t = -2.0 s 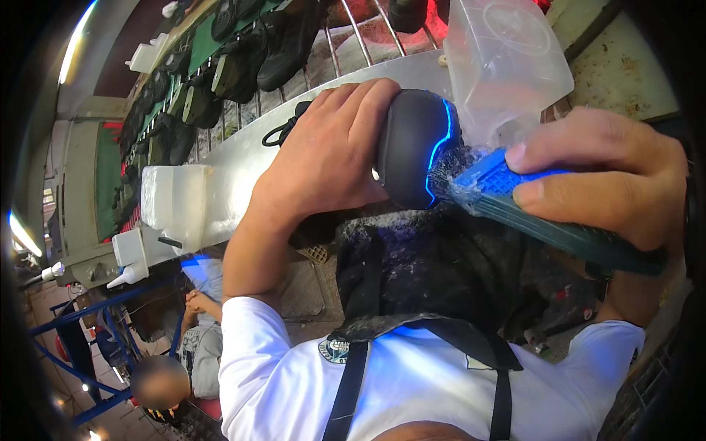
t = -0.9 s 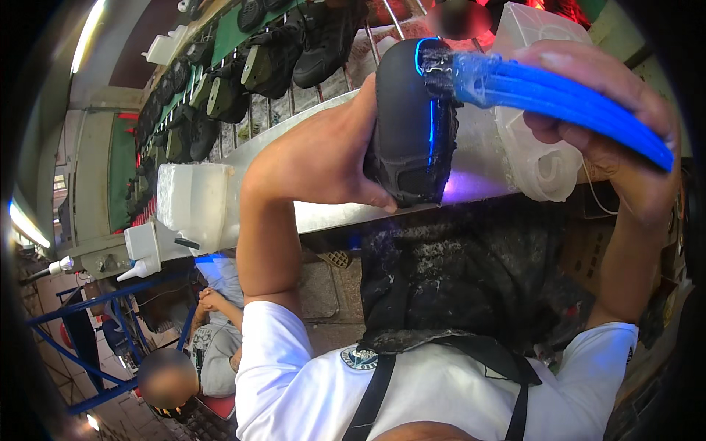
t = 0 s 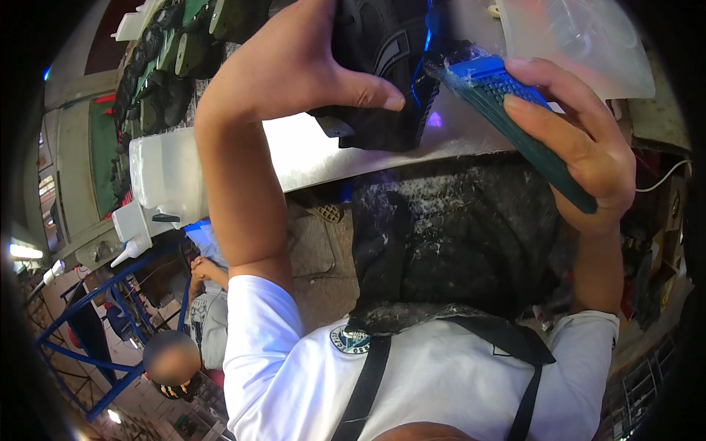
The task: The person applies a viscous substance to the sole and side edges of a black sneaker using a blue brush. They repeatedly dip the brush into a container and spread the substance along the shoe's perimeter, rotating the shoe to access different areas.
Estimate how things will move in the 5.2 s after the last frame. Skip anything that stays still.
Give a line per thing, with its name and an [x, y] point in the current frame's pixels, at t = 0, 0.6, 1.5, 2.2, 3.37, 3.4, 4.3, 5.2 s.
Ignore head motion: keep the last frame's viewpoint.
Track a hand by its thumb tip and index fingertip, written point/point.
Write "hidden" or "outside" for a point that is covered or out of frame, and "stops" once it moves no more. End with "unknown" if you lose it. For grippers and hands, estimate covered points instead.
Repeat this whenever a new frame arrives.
blue-green glue brush: [513, 119] [502, 120] [498, 75] [556, 47] [599, 135] [598, 144] [552, 141] [569, 257]
black sneaker upper on a last: [382, 68] [388, 78] [360, 40] [360, 31] [288, 97] [289, 97] [427, 158] [420, 150]
left hand: [401, 119]/outside [419, 88]/outside [388, 98]/outside [392, 133]/outside [344, 166]/[252, 90] [343, 167]/[252, 90] [391, 179]/[387, 55] [394, 181]/[381, 45]
right hand: [531, 143]/[512, 105] [510, 135]/[495, 107] [496, 79]/[481, 51] [568, 66]/[543, 34] [586, 137]/[593, 121] [588, 143]/[595, 125] [577, 180]/[553, 137] [572, 271]/[574, 218]

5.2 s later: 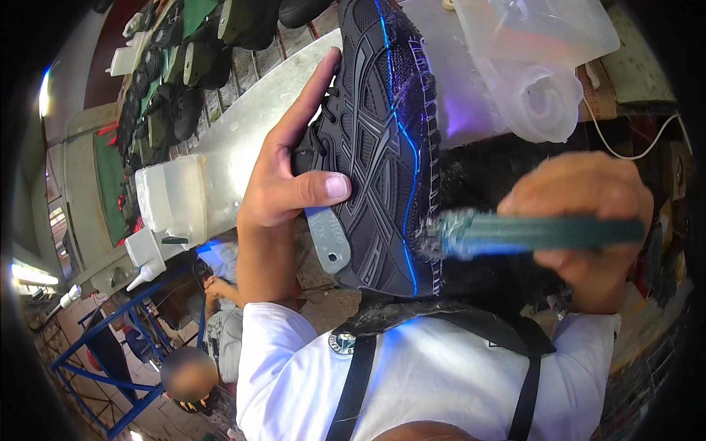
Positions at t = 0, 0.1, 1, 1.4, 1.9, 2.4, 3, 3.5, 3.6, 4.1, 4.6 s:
blue-green glue brush: [532, 234] [539, 176] [527, 223] [541, 218] [586, 234] [636, 157] [615, 126] [582, 141] [579, 150] [559, 169] [453, 293]
black sneaker upper on a last: [377, 152] [382, 151] [380, 159] [378, 164] [372, 151] [359, 146] [343, 179] [351, 190] [350, 193] [350, 192] [348, 187]
left hand: [349, 183]/[336, 62] [349, 184]/[338, 60] [347, 164]/[341, 58] [338, 147]/[340, 69] [311, 111]/[333, 69] [292, 120]/[334, 111] [342, 219]/[378, 246] [373, 205]/[392, 275] [378, 207]/[394, 281] [379, 209]/[389, 279] [302, 182]/[356, 157]
right hand: [538, 247]/[532, 192] [550, 205]/[545, 148] [531, 252]/[525, 205] [551, 257]/[537, 198] [600, 246]/[575, 173] [641, 182]/[583, 97] [558, 140]/[471, 102] [611, 213]/[574, 198] [597, 208]/[566, 188] [577, 187]/[567, 189] [471, 268]/[471, 204]

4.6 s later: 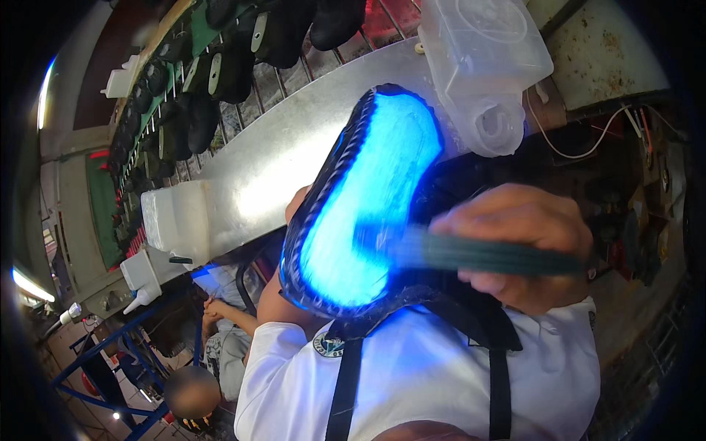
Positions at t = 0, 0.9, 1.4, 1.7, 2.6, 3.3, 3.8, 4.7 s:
blue-green glue brush: [469, 251] [594, 132] [582, 142] [574, 132] [571, 159] [523, 131] [510, 126] [503, 127]
black sneaker upper on a last: [362, 201] outside outside outside outside hidden hidden hidden
black sneaker upper on a last: hidden hidden hidden hidden [253, 52] [227, 117] [256, 137] [267, 125]
left hand: [328, 196]/[368, 175] outside outside outside [258, 44]/[249, 27] [253, 127]/[211, 89] [303, 161]/[271, 123] [323, 143]/[299, 126]
right hand: [477, 231]/[470, 192] [612, 156]/[590, 134] [600, 159]/[581, 148] [595, 146]/[570, 141] [588, 172]/[570, 152] [523, 129]/[526, 118] [513, 131]/[507, 121] [500, 133]/[496, 123]

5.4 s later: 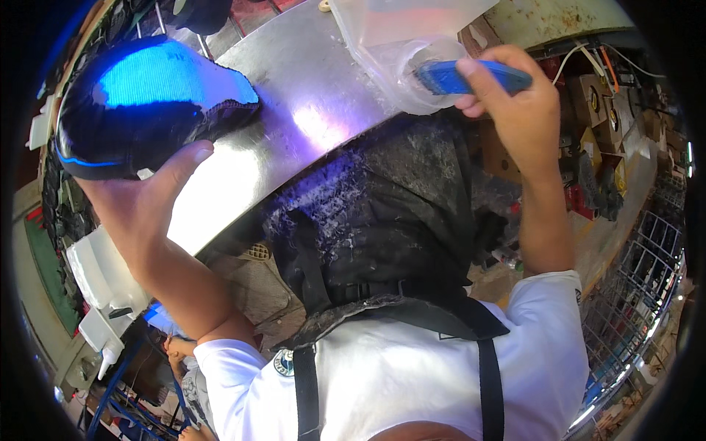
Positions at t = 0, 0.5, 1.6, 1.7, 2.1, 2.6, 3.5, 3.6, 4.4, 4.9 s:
blue-green glue brush: [472, 77] [454, 78] [360, 257] [350, 179] [344, 214] [325, 116] [345, 187] [343, 196] [364, 245] [384, 308]
black sneaker upper on a last: [150, 110] [150, 150] [254, 200] [252, 199] [250, 196] [251, 194] [251, 193] [251, 192] [255, 200] [263, 209]
left hand: [208, 136]/[145, 85] [211, 153]/[157, 114] [277, 232]/[241, 250] [278, 228]/[239, 249] [269, 266]/[241, 244] [272, 246]/[249, 251] [269, 248]/[252, 252] [267, 248]/[253, 246] [258, 229]/[248, 225] [250, 203]/[238, 205]
right hand: [461, 66]/[467, 66] [449, 88]/[447, 68] [375, 267]/[344, 238] [358, 200]/[337, 169] [352, 219]/[337, 194] [323, 128]/[312, 107] [339, 204]/[331, 178] [337, 211]/[330, 185] [359, 249]/[355, 217] [377, 300]/[381, 284]

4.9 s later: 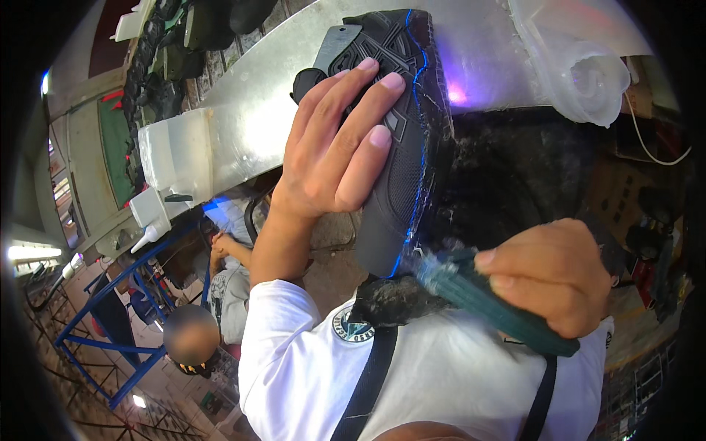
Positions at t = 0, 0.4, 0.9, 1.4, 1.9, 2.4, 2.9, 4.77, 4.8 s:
blue-green glue brush: [491, 300] [552, 187] [593, 147] [566, 307] [663, 264] hidden [585, 45] [509, 61] [508, 60]
black sneaker upper on a last: [399, 138] [406, 132] [415, 121] [427, 109] [464, 57] [421, 8] outside [363, 32] [361, 31]
left hand: [384, 126]/[375, 122] [382, 105]/[381, 69] [387, 96]/[396, 44] [396, 82]/[403, 16] [424, 65]/outside [391, 86]/outside [360, 110]/outside [382, 49]/outside [383, 48]/outside
right hand: [486, 288]/[503, 273] [557, 236]/[554, 176] [595, 192]/[586, 117] [558, 313]/[588, 268] [649, 293]/[685, 235] unknown

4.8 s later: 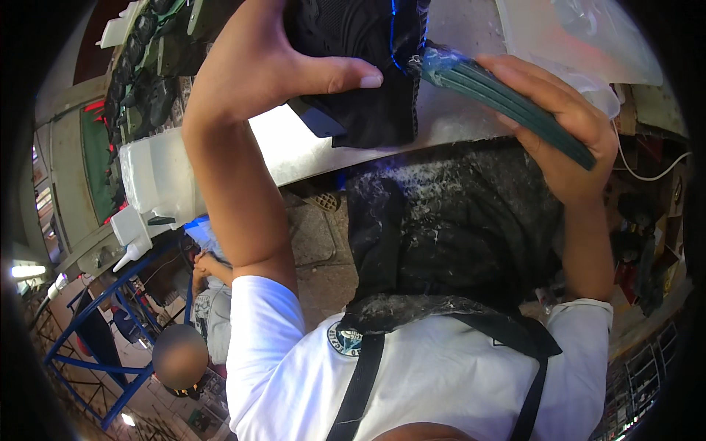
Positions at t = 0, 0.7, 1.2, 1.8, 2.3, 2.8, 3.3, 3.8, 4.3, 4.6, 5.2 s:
blue-green glue brush: [505, 101] [533, 41] [575, 4] [624, 165] [597, 131] [572, 178] [580, 206] [578, 218] [574, 209] [562, 244] [577, 207]
black sneaker upper on a last: [362, 66] [353, 45] [362, 39] [318, 37] [286, 52] [382, 115] [400, 152] [401, 151] [408, 145] [408, 134] [405, 138]
left hand: [385, 87]/outside [372, 100]/[330, 0] [381, 117]/[341, 2] [363, 130]/[314, 28] [346, 141]/[292, 79] [339, 145]/[323, 20] [346, 156]/[370, 29] [350, 170]/[369, 31] [364, 160]/[368, 22] [368, 150]/[361, 16] [370, 144]/[358, 15]
right hand: [509, 108]/[498, 69] [537, 65]/[511, 33] [585, 18]/outside [648, 183]/[635, 136] [596, 139]/[597, 118] [610, 177]/[579, 149] [586, 246]/[589, 198] [576, 245]/[583, 203] [572, 231]/[579, 187] [559, 268]/[566, 225] [571, 233]/[579, 198]

